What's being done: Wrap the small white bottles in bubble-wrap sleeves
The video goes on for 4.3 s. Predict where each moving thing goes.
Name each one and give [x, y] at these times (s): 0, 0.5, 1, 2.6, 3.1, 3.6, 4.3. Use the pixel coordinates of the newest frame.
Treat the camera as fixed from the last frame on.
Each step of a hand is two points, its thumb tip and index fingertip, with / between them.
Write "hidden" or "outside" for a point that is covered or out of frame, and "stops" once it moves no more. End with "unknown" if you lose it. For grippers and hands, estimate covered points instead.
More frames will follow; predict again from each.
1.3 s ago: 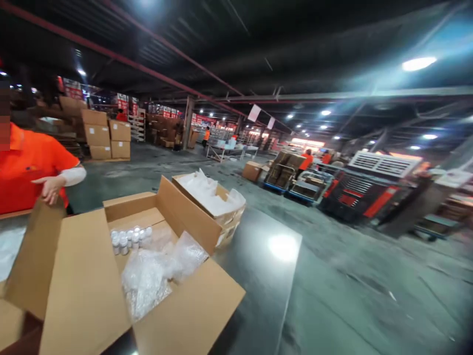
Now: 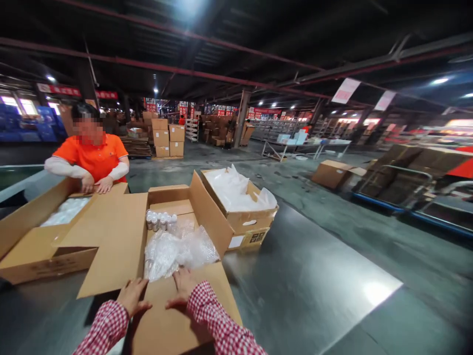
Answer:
small white bottle: [174, 220] [174, 220] [174, 220] [175, 238] [156, 251] [153, 261] [148, 278]
clear bubble-wrap sleeve: [166, 250] [166, 250] [166, 281] [150, 311] [147, 320] [155, 300] [150, 279]
left hand: [145, 306]/[147, 284] [136, 349]/[141, 316] [138, 348]/[142, 328] [130, 291]/[135, 283] [131, 268]/[127, 285] [135, 271]/[134, 291] [104, 286]/[89, 260]
right hand: [164, 319]/[172, 285] [157, 294]/[152, 270] [170, 272]/[167, 270] [169, 235]/[170, 231] [162, 246]/[165, 234] [137, 308]/[129, 296] [143, 291]/[140, 284]

